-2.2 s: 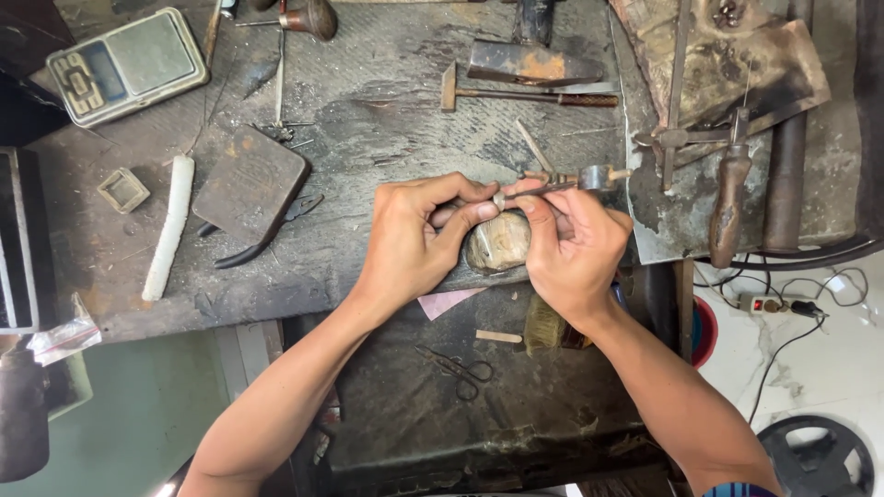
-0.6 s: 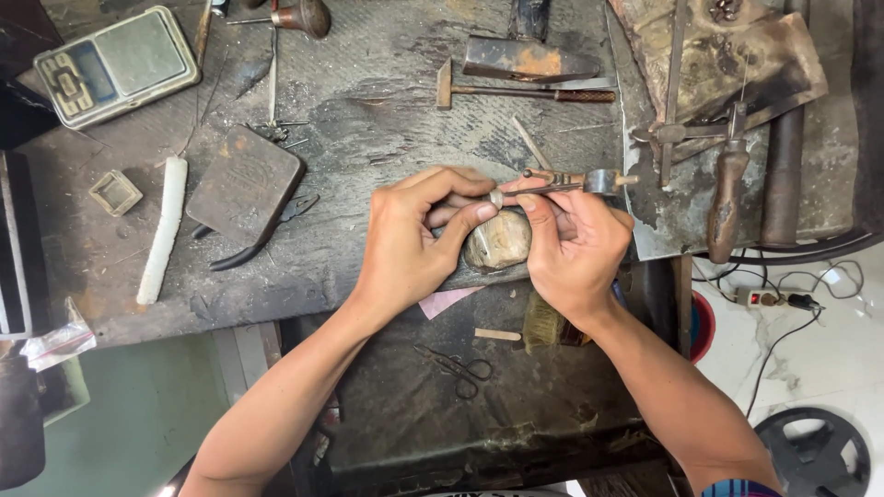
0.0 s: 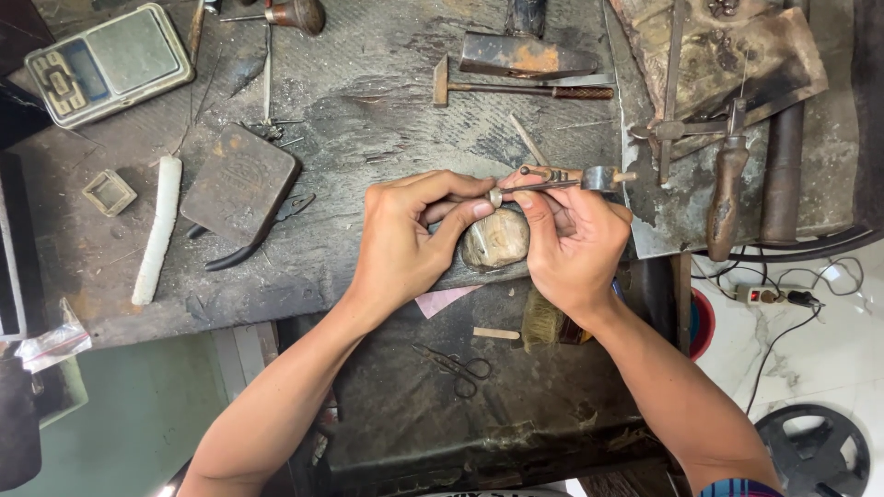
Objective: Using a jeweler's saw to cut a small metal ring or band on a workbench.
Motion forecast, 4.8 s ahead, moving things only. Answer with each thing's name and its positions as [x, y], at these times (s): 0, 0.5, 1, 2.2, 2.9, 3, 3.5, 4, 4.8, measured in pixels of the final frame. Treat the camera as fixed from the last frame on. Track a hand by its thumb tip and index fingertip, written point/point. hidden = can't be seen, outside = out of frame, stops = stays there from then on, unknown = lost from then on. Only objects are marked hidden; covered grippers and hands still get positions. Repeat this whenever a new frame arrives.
metal spring dividers: [557, 181] [554, 184] [551, 181] [548, 185] [548, 188] [548, 188] [576, 188] [575, 181] [568, 179]
left hand: [491, 203]/[495, 191] [490, 204]/[488, 205] [489, 203]/[488, 206] [488, 202]/[488, 205] [488, 203]/[488, 203] [489, 202]/[490, 204] [490, 205]/[491, 165] [487, 206]/[480, 187] [484, 205]/[489, 176]

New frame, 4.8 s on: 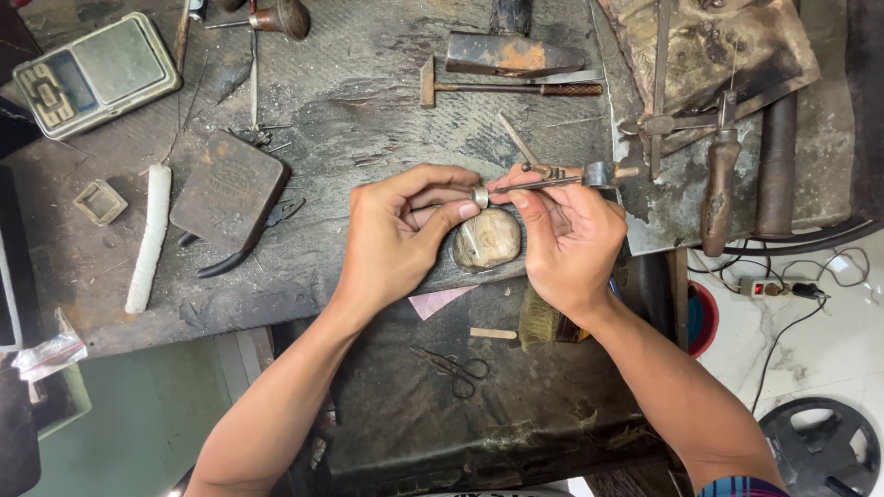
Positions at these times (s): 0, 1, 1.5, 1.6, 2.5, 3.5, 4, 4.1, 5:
left hand: [473, 206]/[476, 177] [477, 204]/[477, 201] [477, 206]/[475, 206] [477, 205]/[475, 206] [477, 206]/[475, 209] [477, 206]/[472, 209] [477, 204]/[473, 208] [476, 206]/[471, 210] [482, 204]/[479, 200]

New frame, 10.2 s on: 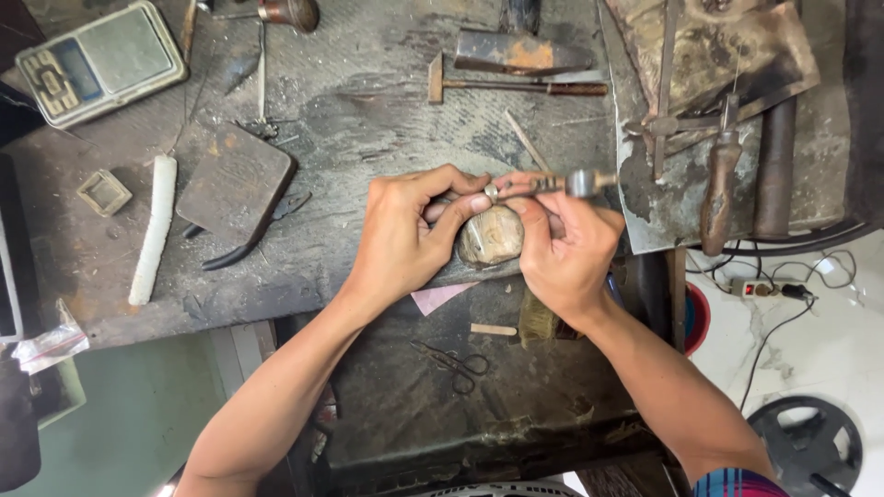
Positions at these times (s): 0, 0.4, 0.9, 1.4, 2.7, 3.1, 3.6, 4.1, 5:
metal spring dividers: [547, 185] [551, 188] [557, 177] [554, 176] [553, 180] [553, 176] [552, 177] [555, 169] [553, 181]
right hand: [513, 185]/[510, 190] [519, 184]/[515, 183] [520, 180]/[522, 172] [524, 180]/[523, 172] [528, 190]/[525, 190] [534, 182]/[527, 182] [526, 182]/[519, 183] [525, 179]/[516, 171] [520, 187]/[515, 188]

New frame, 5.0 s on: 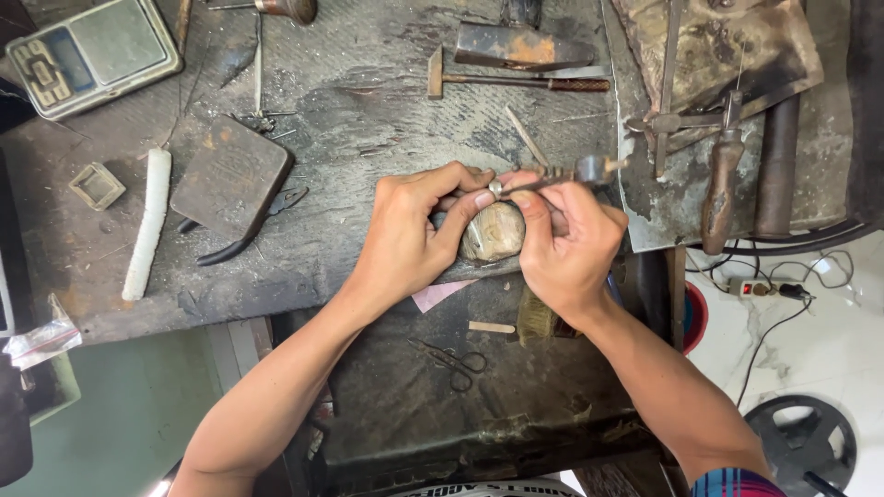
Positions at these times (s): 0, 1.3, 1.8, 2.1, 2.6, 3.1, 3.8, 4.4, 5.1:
small silver ring: [496, 189] [481, 188] [481, 186] [480, 187] [479, 188] [485, 201] [497, 230] [445, 198] [454, 240]
metal spring dividers: [552, 177] [513, 133] stops
jeweler's saw with wooden handle: [693, 120] [693, 120] [693, 120] [693, 120] [693, 120] [786, 187] [541, 258] [584, 254] [491, 264]
left hand: [486, 188]/[485, 202] [480, 200]/[471, 145] [476, 195]/[466, 137] [476, 197]/[465, 137] [477, 207]/[468, 151] [485, 216]/[483, 179] [497, 239]/[492, 234] [442, 208]/[441, 187] [446, 247]/[452, 242]
right hand: [520, 183]/[514, 184] [641, 203]/[653, 152] unknown

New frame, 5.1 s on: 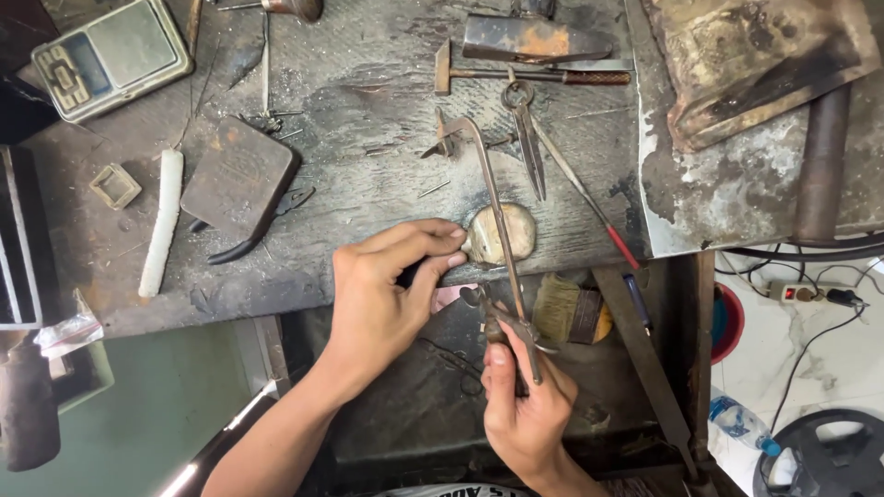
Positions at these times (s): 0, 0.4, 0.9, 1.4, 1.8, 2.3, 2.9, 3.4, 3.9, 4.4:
small silver ring: [466, 244] [466, 241] [510, 240] stops
jeweler's saw with wooden handle: [506, 269] [515, 254] [567, 249] [560, 241] [555, 240] [555, 240] [549, 243] [551, 264] [561, 244] [551, 238]
left hand: [457, 251]/[463, 247] [459, 249]/[465, 235] [496, 250]/[503, 249] [496, 243]/[506, 234] [496, 244]/[505, 240] [497, 245]/[505, 241] [495, 243]/[508, 233] stops
right hand: [498, 349]/[499, 324] [503, 343]/[503, 318] [546, 344]/[545, 320] [539, 334]/[536, 312] [535, 335]/[535, 313] [534, 335]/[533, 314] [529, 337]/[531, 314] [530, 352]/[530, 329] [541, 343]/[538, 321] [531, 335]/[533, 312]

